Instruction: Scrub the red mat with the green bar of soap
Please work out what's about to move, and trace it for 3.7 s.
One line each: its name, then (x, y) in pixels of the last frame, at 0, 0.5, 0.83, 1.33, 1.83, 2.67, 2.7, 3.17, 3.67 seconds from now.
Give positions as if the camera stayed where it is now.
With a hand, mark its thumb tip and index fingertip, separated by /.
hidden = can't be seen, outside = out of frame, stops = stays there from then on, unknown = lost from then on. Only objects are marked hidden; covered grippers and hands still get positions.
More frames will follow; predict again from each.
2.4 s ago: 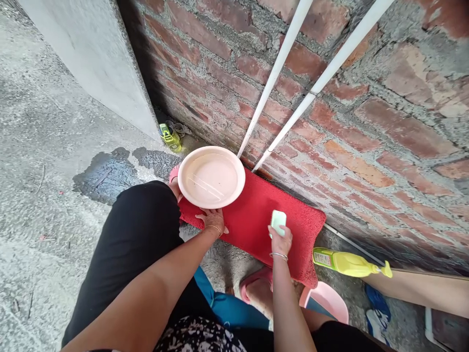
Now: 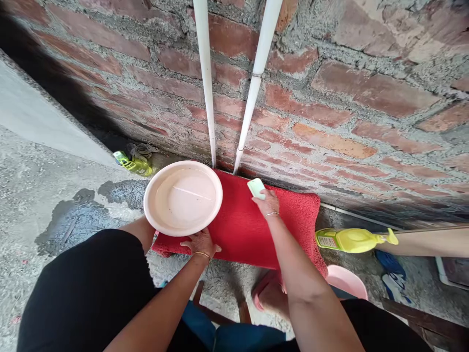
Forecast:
pale green bar of soap: (257, 189) (300, 208) (228, 195) (313, 224) (229, 208) (287, 226) (278, 222) (258, 217) (297, 229)
right hand: (253, 199)/(258, 194) (290, 214)/(298, 213) (226, 205)/(232, 199) (303, 228)/(311, 228) (228, 219)/(233, 212) (279, 232)/(289, 231) (270, 231)/(279, 228) (254, 229)/(260, 222) (288, 234)/(296, 233)

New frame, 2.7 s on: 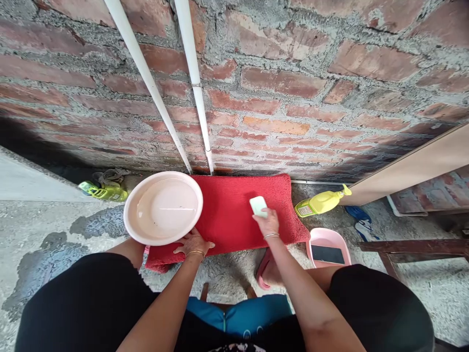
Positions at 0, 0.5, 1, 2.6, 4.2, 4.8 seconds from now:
pale green bar of soap: (259, 206) (241, 207) (276, 207) (280, 224) (277, 236) (235, 247)
left hand: (212, 243)/(189, 227) (211, 243)/(190, 228) (211, 243)/(190, 227) (212, 244)/(190, 226) (198, 245)/(193, 232) (200, 243)/(196, 234)
right hand: (254, 215)/(261, 211) (240, 219)/(244, 211) (270, 213)/(276, 211) (270, 232)/(275, 228) (266, 242)/(274, 243) (233, 260)/(238, 249)

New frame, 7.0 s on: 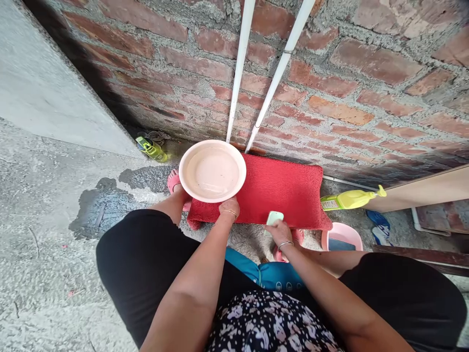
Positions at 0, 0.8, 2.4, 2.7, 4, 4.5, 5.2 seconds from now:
pale green bar of soap: (275, 219) (302, 218) (252, 192) (306, 208) (332, 225) (333, 221) (248, 179)
left hand: (234, 207)/(236, 202) (233, 209)/(233, 207) (219, 206)/(214, 204) (217, 206)/(213, 207) (231, 209)/(212, 203) (231, 214)/(215, 205) (234, 217)/(223, 208)
right hand: (266, 225)/(272, 229) (291, 220)/(297, 224) (245, 196)/(252, 195) (298, 210)/(305, 212) (322, 227)/(327, 230) (324, 224)/(331, 228) (245, 189)/(249, 183)

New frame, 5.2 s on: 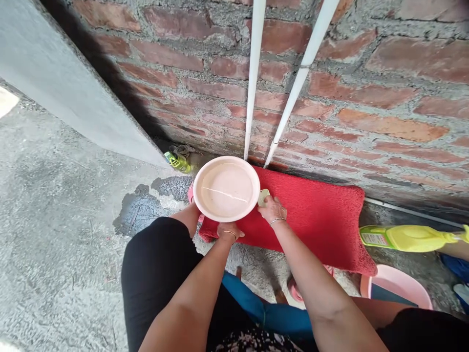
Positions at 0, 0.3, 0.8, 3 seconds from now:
pale green bar of soap: (264, 198) (285, 204) (273, 194) (274, 179)
right hand: (259, 208)/(265, 202) (276, 207)/(285, 205) (265, 199)/(273, 197) (265, 185)/(272, 185)

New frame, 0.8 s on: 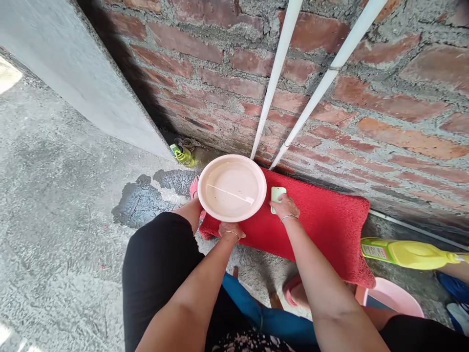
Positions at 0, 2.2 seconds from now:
pale green bar of soap: (278, 197) (280, 182)
right hand: (269, 201)/(277, 200) (270, 187)/(278, 188)

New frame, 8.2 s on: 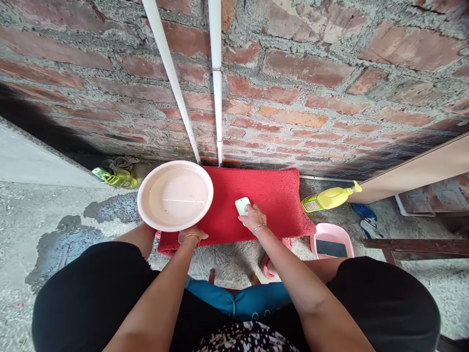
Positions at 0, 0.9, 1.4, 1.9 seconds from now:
pale green bar of soap: (243, 206) (303, 215) (220, 222) (246, 220)
right hand: (239, 217)/(244, 211) (294, 219)/(301, 219) (220, 236)/(223, 226) (245, 233)/(249, 225)

